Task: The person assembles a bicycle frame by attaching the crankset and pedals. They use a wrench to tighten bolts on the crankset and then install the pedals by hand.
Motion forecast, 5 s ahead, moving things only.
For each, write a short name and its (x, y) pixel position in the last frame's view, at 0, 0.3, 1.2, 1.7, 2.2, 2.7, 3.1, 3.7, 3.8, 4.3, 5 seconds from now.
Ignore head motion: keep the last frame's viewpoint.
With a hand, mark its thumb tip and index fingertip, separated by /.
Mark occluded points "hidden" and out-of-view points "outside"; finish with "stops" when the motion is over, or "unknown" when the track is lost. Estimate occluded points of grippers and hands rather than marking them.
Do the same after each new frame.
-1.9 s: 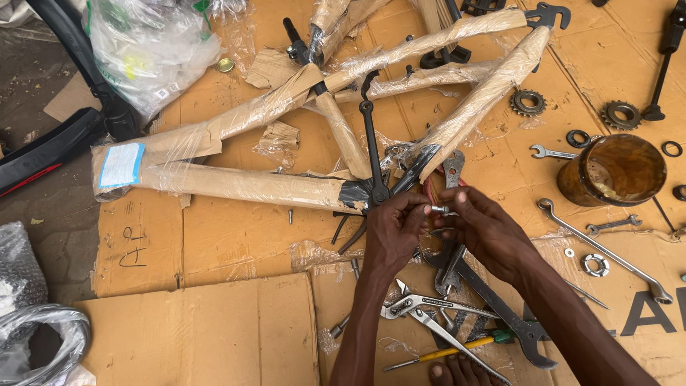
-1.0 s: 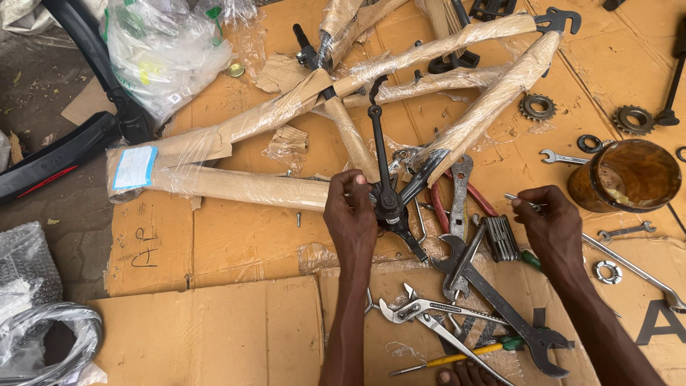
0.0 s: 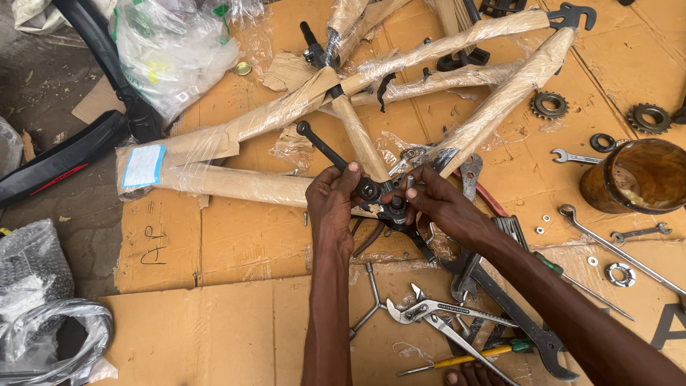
black crank arm: (339, 162) (342, 168) (375, 161) (377, 161) (377, 158) (388, 162) (388, 161) (399, 160) (400, 161) (391, 159) (386, 158)
silver cotter pin: (409, 182) (419, 186) (415, 192) (410, 191) (404, 194) (408, 198) (410, 194) (410, 201) (409, 201) (407, 195) hidden
left hand: (355, 161)/(359, 169) (363, 171)/(363, 176) (394, 175)/(389, 179) (396, 174)/(394, 177) (395, 172)/(393, 173) (392, 136)/(397, 146) (398, 123)/(403, 124) (400, 117)/(411, 133) (401, 116)/(411, 134) (398, 119)/(402, 130) (380, 116)/(390, 130)
right hand: (408, 188)/(409, 189) (415, 194)/(419, 194) (422, 197)/(423, 186) (416, 198)/(415, 189) (410, 200)/(409, 189) (416, 199)/(407, 193) (420, 198)/(409, 174) (422, 202)/(419, 192) (418, 201)/(414, 190) (417, 200)/(416, 187) (459, 211)/(484, 194)

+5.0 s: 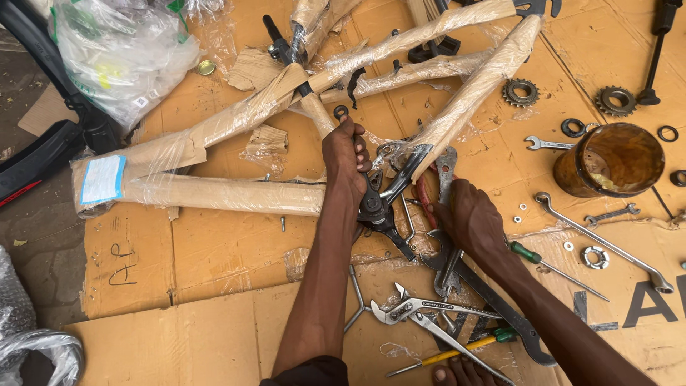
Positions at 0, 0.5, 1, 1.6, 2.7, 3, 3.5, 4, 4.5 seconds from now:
flat grey multi-spanner: (445, 202) (540, 202) (446, 268) (426, 271) (441, 257) (444, 263) (452, 256) (412, 281) (424, 277)
right hand: (434, 209)/(458, 191) (526, 208)/(522, 206) (443, 244)/(437, 244) (424, 249)/(417, 249) (427, 247)/(420, 252) (421, 243)/(419, 253) (437, 241)/(429, 251) (412, 255)/(410, 266) (418, 252)/(414, 268)

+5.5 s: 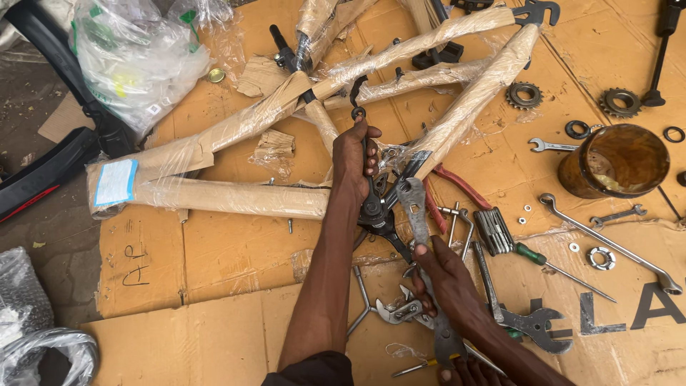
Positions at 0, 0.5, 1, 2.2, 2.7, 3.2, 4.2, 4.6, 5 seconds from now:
black crank arm: (366, 162) (332, 178) (333, 202) (365, 231) (364, 231) (365, 230) stops
flat grey multi-spanner: (430, 270) (454, 282) stops
small silver hex nut: (522, 220) hidden hidden (385, 218) (379, 219) (380, 217) (381, 218) hidden hidden
left hand: (361, 116)/(376, 134) (306, 144)/(323, 158) (325, 180)/(297, 182) (373, 240)/(350, 213) (371, 239)/(354, 214) (372, 241)/(354, 213) (373, 238)/(354, 213) (369, 238)/(352, 214) (372, 232)/(351, 218)
right hand: (415, 249)/(416, 265) (510, 236)/(505, 229) (525, 214)/(520, 206) (391, 224)/(387, 213) (386, 225)/(383, 214) (397, 201)/(399, 202) (391, 229)/(389, 209) (392, 216)/(386, 212) (375, 159)/(372, 144)

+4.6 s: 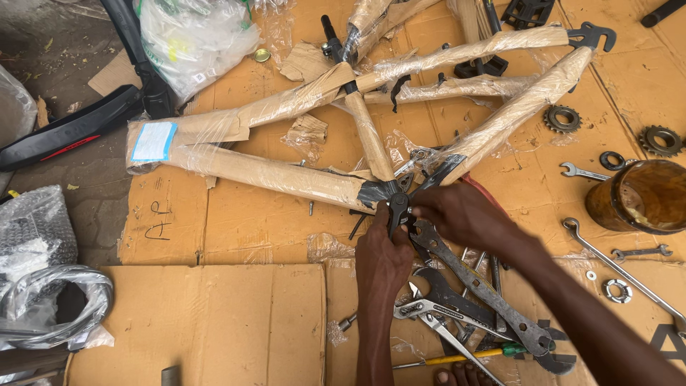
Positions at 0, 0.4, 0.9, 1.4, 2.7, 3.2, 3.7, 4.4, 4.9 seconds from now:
silver offset ring spanner: hidden hidden (427, 152) (422, 119) (485, 233) (473, 198) (454, 187) (451, 188) (446, 210)
left hand: (397, 229)/(383, 204) (402, 225)/(381, 208) (403, 220)/(379, 207) (403, 217)/(385, 209) (415, 240)/(389, 202) (415, 239)/(388, 211) (404, 229)/(389, 209) stops
right hand: (422, 212)/(416, 208) (408, 157)/(408, 142) (425, 106)/(425, 99) (418, 124)/(419, 124) (450, 231)/(440, 214) (439, 225)/(424, 213) (432, 221)/(421, 213) (432, 227)/(425, 211) (422, 224)/(421, 222)

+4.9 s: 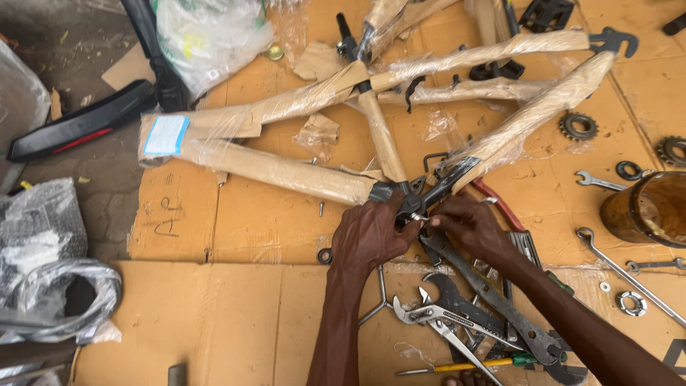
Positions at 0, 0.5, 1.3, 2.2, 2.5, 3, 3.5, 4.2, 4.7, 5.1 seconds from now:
silver offset ring spanner: (458, 209) (468, 196) (462, 216) (458, 208) (457, 217) (478, 194) (451, 215) (453, 212) (477, 189) (449, 209)
right hand: (433, 223)/(432, 221) (446, 221)/(439, 212) (439, 229)/(438, 230) (429, 219)/(433, 225) (434, 230)/(433, 231) (438, 221)/(441, 213) (433, 229)/(433, 233) (431, 216)/(434, 227) (447, 218)/(442, 211) (429, 221)/(431, 231)

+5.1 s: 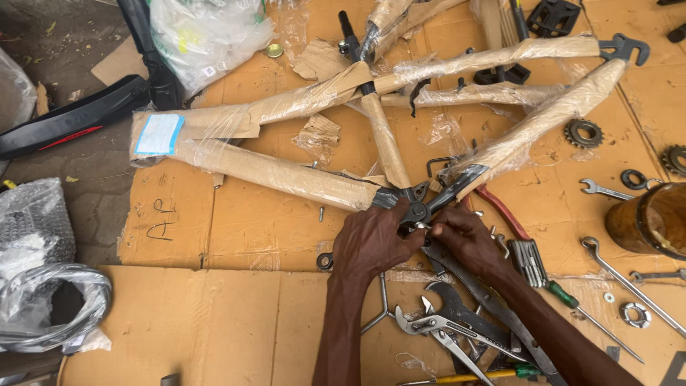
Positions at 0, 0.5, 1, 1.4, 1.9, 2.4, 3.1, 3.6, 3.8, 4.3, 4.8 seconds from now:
silver offset ring spanner: (452, 220) (492, 207) (466, 227) (482, 202) (461, 223) (489, 214) (461, 233) (495, 219) (488, 209) (483, 216) (485, 227)
right hand: (432, 232)/(433, 242) (449, 229)/(456, 225) (437, 237)/(443, 237) (442, 231)/(451, 229) (432, 234)/(439, 238) (458, 233)/(453, 226) (440, 230)/(459, 237) (465, 237)/(471, 229) (451, 235)/(469, 226) (440, 233)/(470, 230) (452, 239)/(467, 234)

